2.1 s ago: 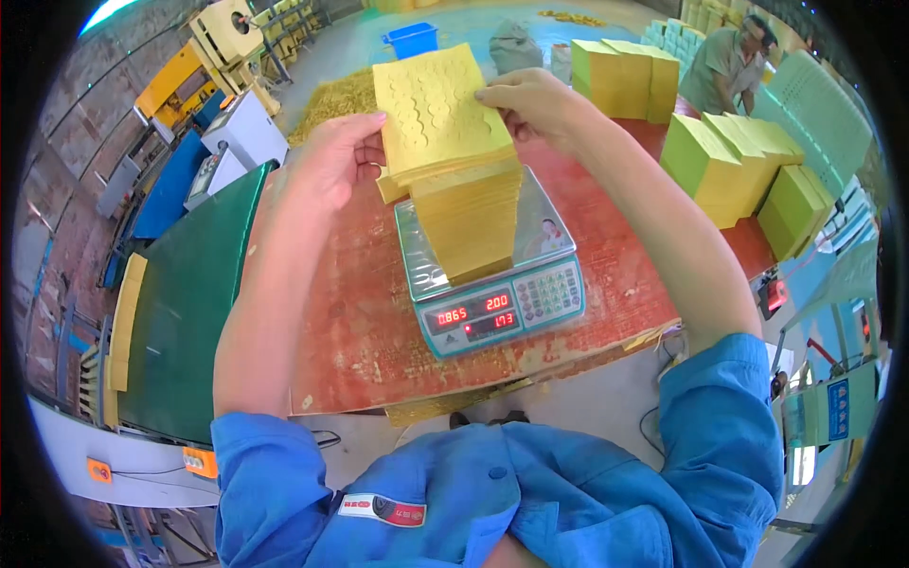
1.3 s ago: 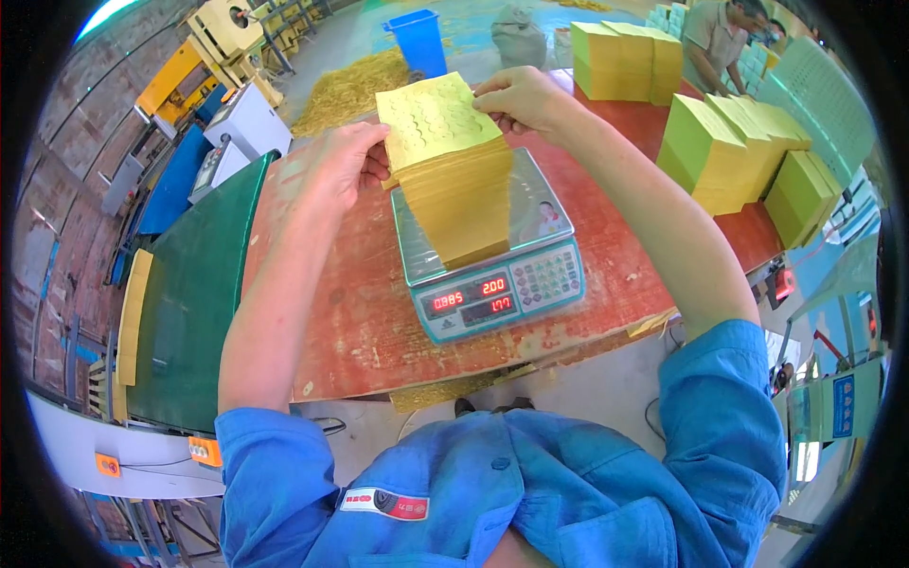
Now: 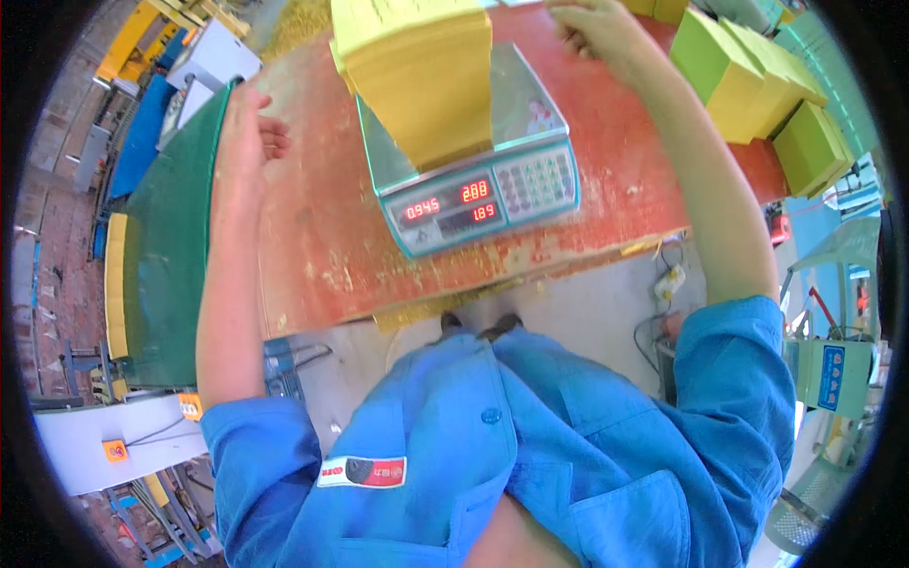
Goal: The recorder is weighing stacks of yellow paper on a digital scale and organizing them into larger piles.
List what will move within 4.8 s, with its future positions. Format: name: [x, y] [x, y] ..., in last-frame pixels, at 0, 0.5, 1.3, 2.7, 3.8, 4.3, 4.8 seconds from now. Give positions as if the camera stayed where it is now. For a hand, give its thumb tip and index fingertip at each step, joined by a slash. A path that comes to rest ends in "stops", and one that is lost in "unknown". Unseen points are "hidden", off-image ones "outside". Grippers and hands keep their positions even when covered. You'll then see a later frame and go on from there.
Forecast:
tall yellow paper stack: [423, 82] [423, 82] [423, 82] [414, 99] [236, 280] [233, 277] [242, 276]
left hand: [252, 90]/[270, 102] [256, 118]/[276, 123] outside/[337, 16] [333, 63]/[318, 39] [224, 304]/[244, 291] [226, 296]/[235, 276] [229, 287]/[259, 274]
right hand: [551, 13]/[544, 14] [543, 37]/[535, 37] [494, 44]/[483, 50] [464, 170]/[445, 179] [305, 222]/[325, 210] [301, 220]/[309, 202] [292, 235]/[307, 219]

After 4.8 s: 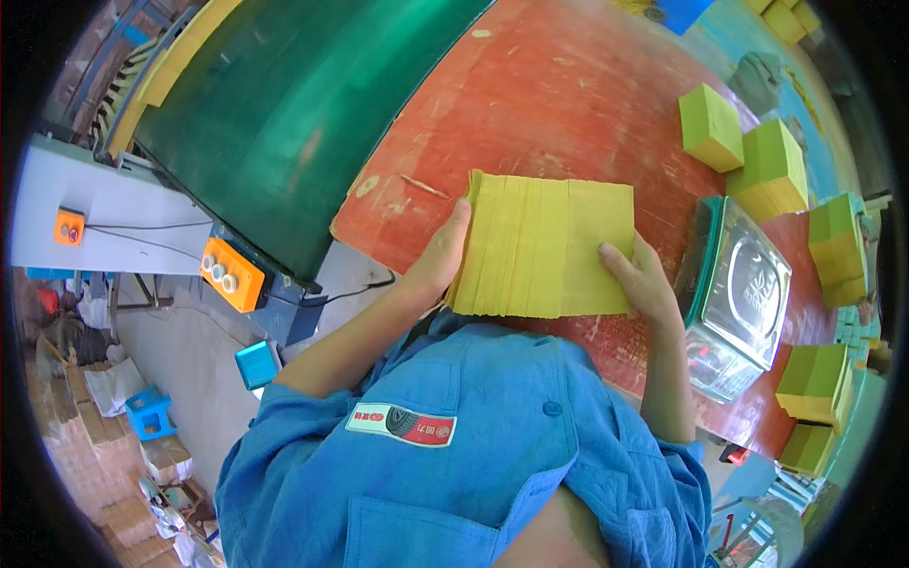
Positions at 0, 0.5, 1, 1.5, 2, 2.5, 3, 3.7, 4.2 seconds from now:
tall yellow paper stack: [544, 246] [550, 203] [550, 204] [553, 208] [551, 208] [565, 189] [790, 285] [777, 391] [796, 335]
left hand: [458, 200]/[490, 210] [429, 208]/[452, 171] [416, 160]/[447, 140] [438, 154]/[480, 153] [412, 163]/[444, 141] [465, 184]/[471, 166] [816, 113]/[793, 103] [803, 358]/[787, 340] [818, 309]/[803, 307]
right hand: [607, 247]/[606, 228] [601, 270]/[623, 235] [600, 271]/[623, 236] [598, 271]/[622, 234] [599, 273]/[623, 235] [593, 252]/[618, 219] [757, 372]/[758, 322] [780, 413]/[766, 394] [795, 360]/[786, 343]

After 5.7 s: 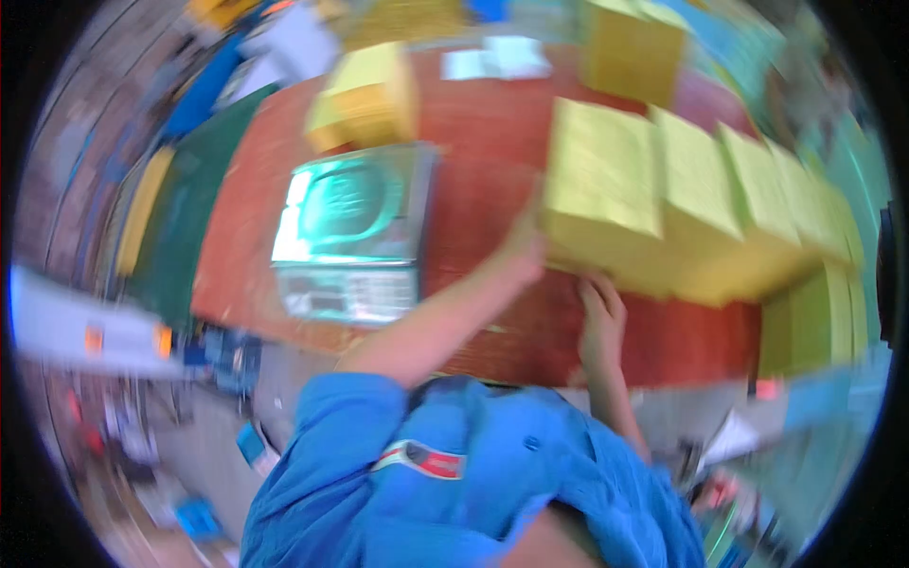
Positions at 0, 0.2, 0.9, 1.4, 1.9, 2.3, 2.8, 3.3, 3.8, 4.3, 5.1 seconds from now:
tall yellow paper stack: [375, 97] [375, 97] [375, 97] [375, 97] [375, 97] [375, 97] [375, 97] [375, 97] [377, 93] [332, 108] [234, 221]
left hand: [537, 188]/[561, 189] [512, 193]/[528, 189] [228, 267]/[244, 264] [307, 124]/[318, 128] [351, 115]/[361, 99] [335, 125]/[343, 96] [340, 140]/[337, 105] [336, 130]/[334, 98] [373, 69]/[385, 73] [309, 98]/[324, 98] [210, 219]/[226, 211]
right hand: [583, 286]/[575, 276] [544, 325]/[534, 322] [279, 333]/[280, 329] [289, 327]/[286, 315] [271, 327]/[274, 314] [269, 329]/[272, 318] [269, 326]/[272, 314] [295, 357]/[301, 351] [422, 83]/[427, 96] [341, 146]/[347, 145] [246, 251]/[261, 247]

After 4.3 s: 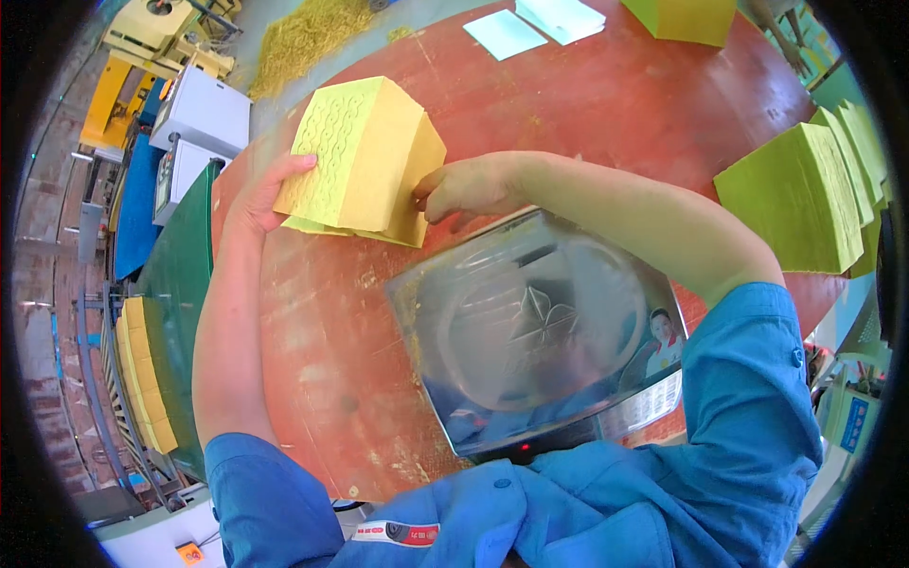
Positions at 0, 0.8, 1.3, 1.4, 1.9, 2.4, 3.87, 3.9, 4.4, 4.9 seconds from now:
tall yellow paper stack: [364, 160] [292, 401] [384, 518] [391, 525] [365, 489] [373, 470] [362, 429] [360, 434] [369, 453] [464, 342]
left hand: [310, 158]/[325, 149] [262, 420]/[268, 388] [363, 541]/[354, 487] [372, 546]/[366, 490] [319, 498]/[334, 470] [313, 470]/[330, 451] [319, 453]/[310, 431] [315, 455]/[308, 429] [248, 492]/[230, 398] [371, 408]/[373, 318]
right hand: [428, 219]/[414, 210] [351, 435]/[359, 410] [470, 520]/[462, 504] [471, 508]/[460, 495] [426, 534]/[448, 516] [426, 488]/[439, 457] [399, 485]/[401, 437] [402, 487]/[406, 439] [491, 424]/[461, 364] [614, 303]/[578, 282]

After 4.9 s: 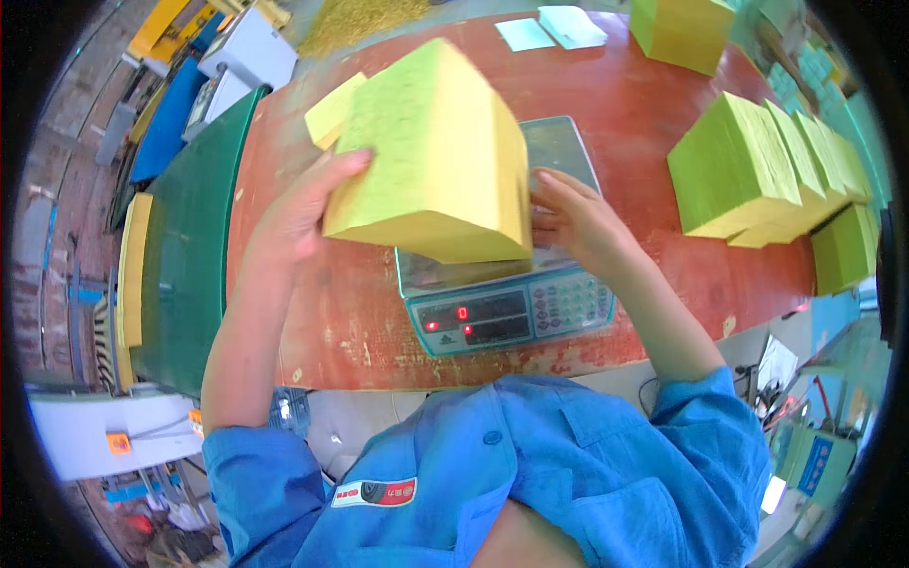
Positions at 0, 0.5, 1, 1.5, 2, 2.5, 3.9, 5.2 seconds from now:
short yellow paper stack: [334, 114] [334, 114] [362, 119] [343, 236] [356, 279] [360, 282] stops
tall yellow paper stack: [433, 159] [470, 231] stops
thin sheaf of embossed yellow paper: hidden hidden hidden hidden hidden hidden [385, 106] [455, 101]
left hand: [367, 153]/[382, 137] [303, 100]/[320, 87] [358, 104]/[352, 89] [330, 227]/[314, 201] [371, 326]/[359, 294] [353, 309]/[345, 286] [301, 79]/[349, 73] [384, 77]/[408, 83]
right hand: [545, 179]/[528, 179] [576, 361]/[562, 337] [458, 430]/[460, 417] [456, 418]/[454, 402] [503, 432]/[498, 415] [469, 436]/[466, 418] [450, 97]/[479, 123] [501, 86]/[527, 118]

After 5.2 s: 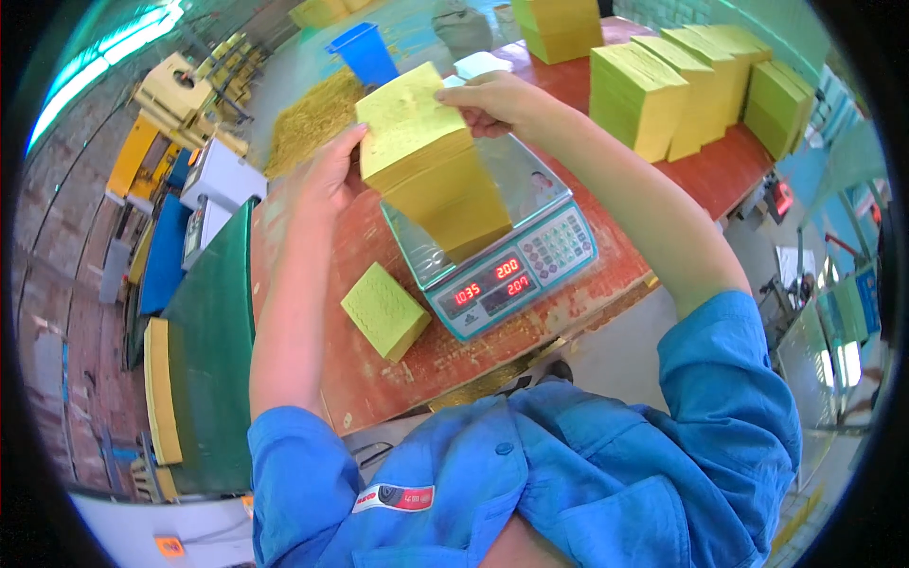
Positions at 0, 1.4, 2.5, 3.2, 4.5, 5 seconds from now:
tall yellow paper stack: [443, 185] [443, 185] [455, 152] [442, 197] stops
thin sheaf of embossed yellow paper: [412, 122] [435, 108] [398, 136] hidden hidden hidden
few embossed yellow paper sheets: hidden hidden hidden hidden [374, 299] [400, 327]
left hand: [363, 123]/[379, 126] [375, 132]/[388, 133] [357, 143]/[363, 137] [303, 269]/[309, 269] [394, 335]/[388, 330] [394, 365]/[389, 357]
right hand: [434, 98]/[458, 114] [473, 86]/[482, 96] [507, 157]/[493, 156] [638, 236]/[626, 232] [566, 288]/[554, 286] [419, 338]/[423, 335]

